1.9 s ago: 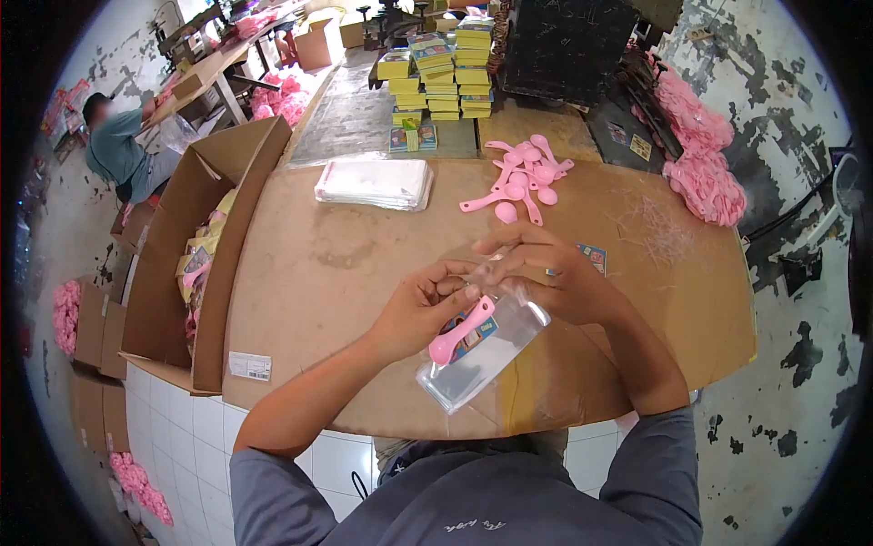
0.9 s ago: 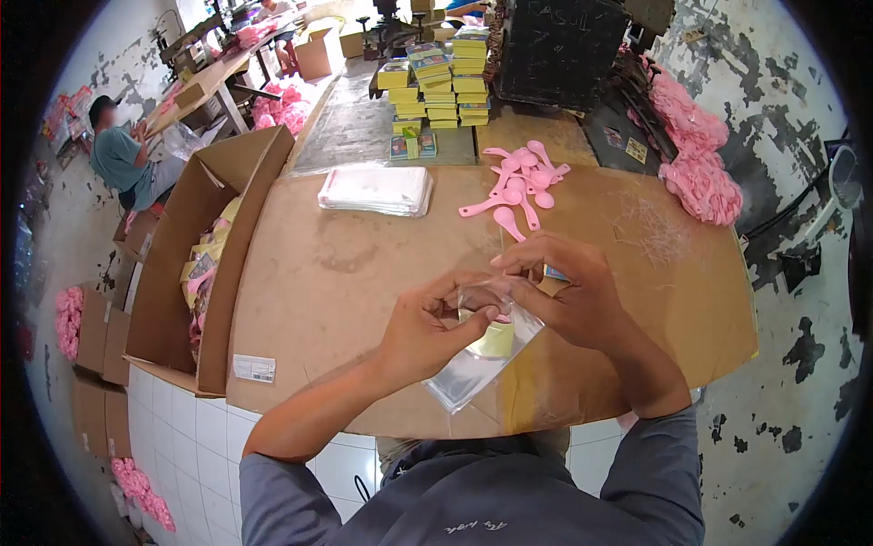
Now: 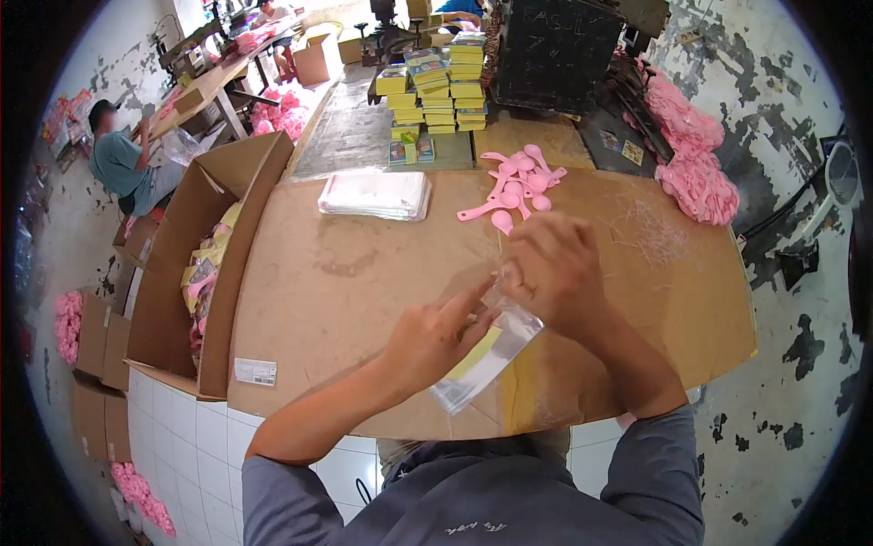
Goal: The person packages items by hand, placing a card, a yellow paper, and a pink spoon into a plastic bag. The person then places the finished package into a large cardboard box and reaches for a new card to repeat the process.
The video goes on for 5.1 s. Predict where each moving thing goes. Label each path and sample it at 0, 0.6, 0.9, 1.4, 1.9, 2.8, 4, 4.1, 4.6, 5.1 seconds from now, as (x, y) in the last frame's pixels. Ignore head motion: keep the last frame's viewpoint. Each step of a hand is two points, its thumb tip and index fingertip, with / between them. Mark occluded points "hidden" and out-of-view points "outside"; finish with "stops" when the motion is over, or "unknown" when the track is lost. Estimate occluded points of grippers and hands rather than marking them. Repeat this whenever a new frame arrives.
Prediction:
pink plastic spoon: (486, 302) (481, 293) (483, 289) (497, 285) (510, 281) (503, 277) (488, 329) (488, 332) hidden hidden
blue picture card with yellow back: (476, 354) (469, 322) (473, 322) (472, 333) (495, 311) (494, 310) (489, 292) (487, 289) (215, 206) hidden
clear plastic bag: (483, 339) (473, 304) (475, 305) (472, 314) (495, 311) (494, 310) (489, 296) (487, 295) (215, 206) hidden
left hand: (489, 319)/(489, 279) (471, 285)/(474, 278) (470, 282)/(472, 281) (450, 266)/(453, 253) (471, 292)/(476, 278) (455, 291)/(468, 281) (473, 283)/(471, 263) (473, 300)/(472, 290) (233, 285)/(254, 237) outside
right hand: (514, 267)/(516, 254) (684, 214)/(679, 195) (570, 259)/(563, 234) (493, 309)/(489, 293) (517, 280)/(509, 269) (523, 277)/(513, 273) (511, 299)/(501, 269) (515, 294)/(505, 264) (520, 290)/(507, 269) (515, 300)/(503, 280)

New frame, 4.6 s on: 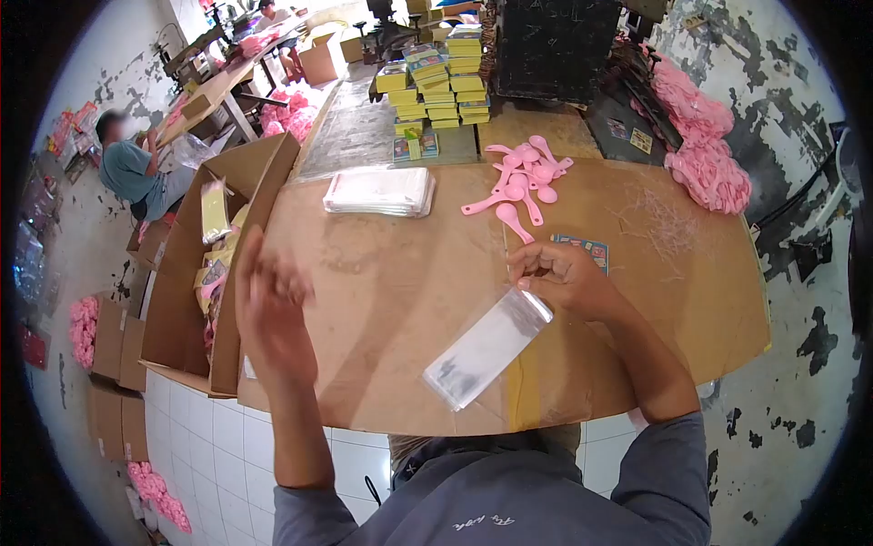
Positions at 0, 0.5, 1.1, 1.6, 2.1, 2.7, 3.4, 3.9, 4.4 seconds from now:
blue picture card with yellow back: (582, 254) (582, 254) (569, 264) (582, 256) (537, 302) (542, 276) (512, 283) (483, 295) (481, 290)
clear plastic bag: (488, 348) (488, 348) (488, 348) (488, 348) (482, 332) (485, 310) (495, 310) (488, 305) (487, 306)
left hand: (233, 286)/(254, 239) outside outside (486, 307)/(478, 295) (481, 303)/(478, 296) (475, 288)/(470, 269) (488, 307)/(487, 269) (490, 310)/(492, 272) (489, 309)/(484, 260)
right hand: (522, 284)/(509, 263) (517, 294)/(505, 274) (573, 258)/(564, 238) (588, 254)/(589, 238) (555, 294)/(548, 288) (540, 278)/(535, 266) (529, 283)/(527, 269) (520, 289)/(516, 274) (517, 278)/(511, 260)

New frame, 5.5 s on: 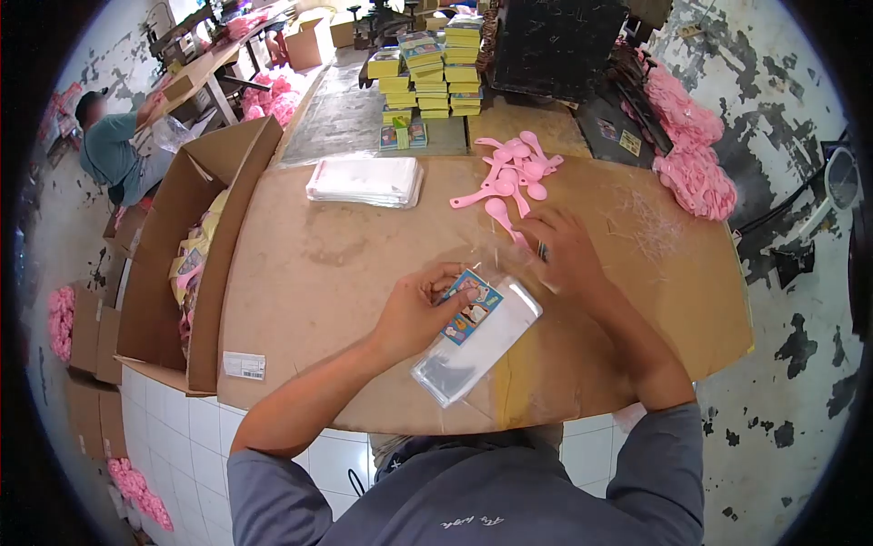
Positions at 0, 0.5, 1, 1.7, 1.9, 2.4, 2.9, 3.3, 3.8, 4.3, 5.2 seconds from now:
pink plastic spoon: (505, 220) (527, 237) (512, 267) (501, 303) (497, 298) (470, 334) (493, 289) (479, 328) (462, 371) (456, 377) (463, 354)
blue picture card with yellow back: (467, 307) (463, 302) (467, 315) (469, 325) (470, 326) (469, 347) (490, 298) (491, 334) (484, 345) (484, 351) (475, 322)
clear plastic bag: (467, 307) (467, 295) (470, 309) (479, 320) (480, 320) (482, 328) (491, 290) (493, 320) (483, 341) (486, 342) (473, 305)
left hand: (474, 296)/(476, 274) (470, 291)/(471, 264) (477, 303)/(482, 285) (486, 313)/(493, 290) (487, 311)/(494, 292) (483, 310)/(494, 307) (483, 317)/(496, 273) (471, 298)/(482, 274) (473, 311)/(468, 263) (481, 317)/(480, 266) (459, 284)/(462, 250)
right hand: (520, 248)/(520, 232) (560, 226)/(548, 223) (547, 249)/(537, 245) (521, 265)/(504, 218) (519, 268)/(499, 222) (519, 309)/(489, 267) (529, 286)/(523, 271) (515, 271)/(510, 248) (491, 287)/(485, 263) (516, 281)/(517, 262) (652, 219)/(646, 220)

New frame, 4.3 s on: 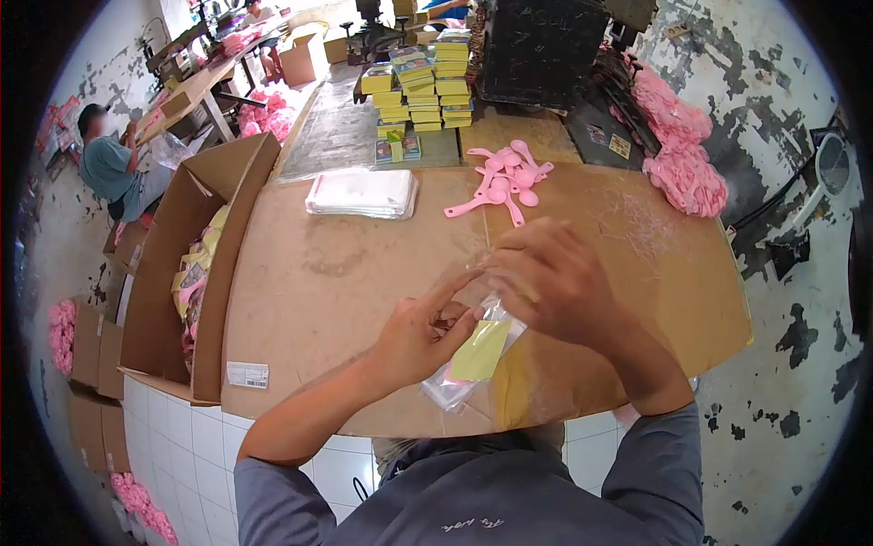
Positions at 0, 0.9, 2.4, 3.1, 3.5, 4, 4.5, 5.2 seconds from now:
pink plastic spoon: (454, 378) (461, 356) (471, 338) (474, 344) (478, 325) (227, 182) hidden hidden
blue picture card with yellow back: (480, 351) (471, 323) (482, 305) (483, 307) (479, 290) (206, 205) hidden hidden
clear plastic bag: (482, 341) (468, 307) (482, 307) (483, 311) (479, 294) (209, 202) hidden hidden
blue picture card with yellow back: (564, 255) (564, 255) (564, 255) (564, 255) (564, 255) (564, 255) (562, 253) (522, 259)
clear plastic bag: hidden hidden hidden hidden hidden (476, 343) (476, 343) (471, 314)
left hand: (476, 319)/(473, 270) (454, 287)/(456, 256) (454, 282)/(462, 273) (451, 281)/(462, 271) (452, 270)/(457, 252) (287, 204)/(316, 183) (470, 316)/(460, 307) (463, 296)/(456, 264)
right hand: (508, 281)/(507, 263) (638, 216)/(631, 218) (500, 275)/(491, 269) (502, 281)/(492, 270) (499, 301)/(487, 274) (555, 234)/(553, 217) (568, 250)/(566, 235) (526, 262)/(519, 243)

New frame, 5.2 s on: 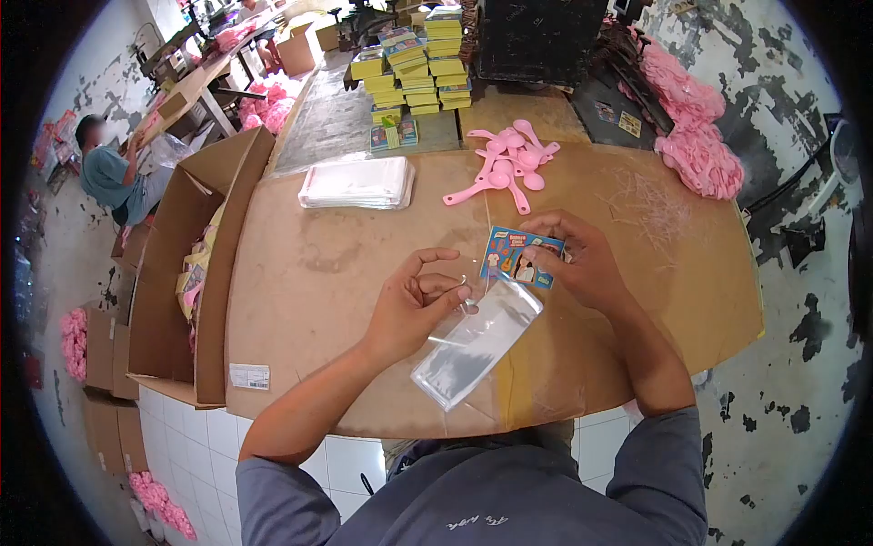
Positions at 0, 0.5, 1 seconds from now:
blue picture card with yellow back: (521, 258) (489, 294) (460, 300)
right hand: (530, 255)/(522, 233) (500, 283)/(492, 258) (492, 290)/(488, 272)

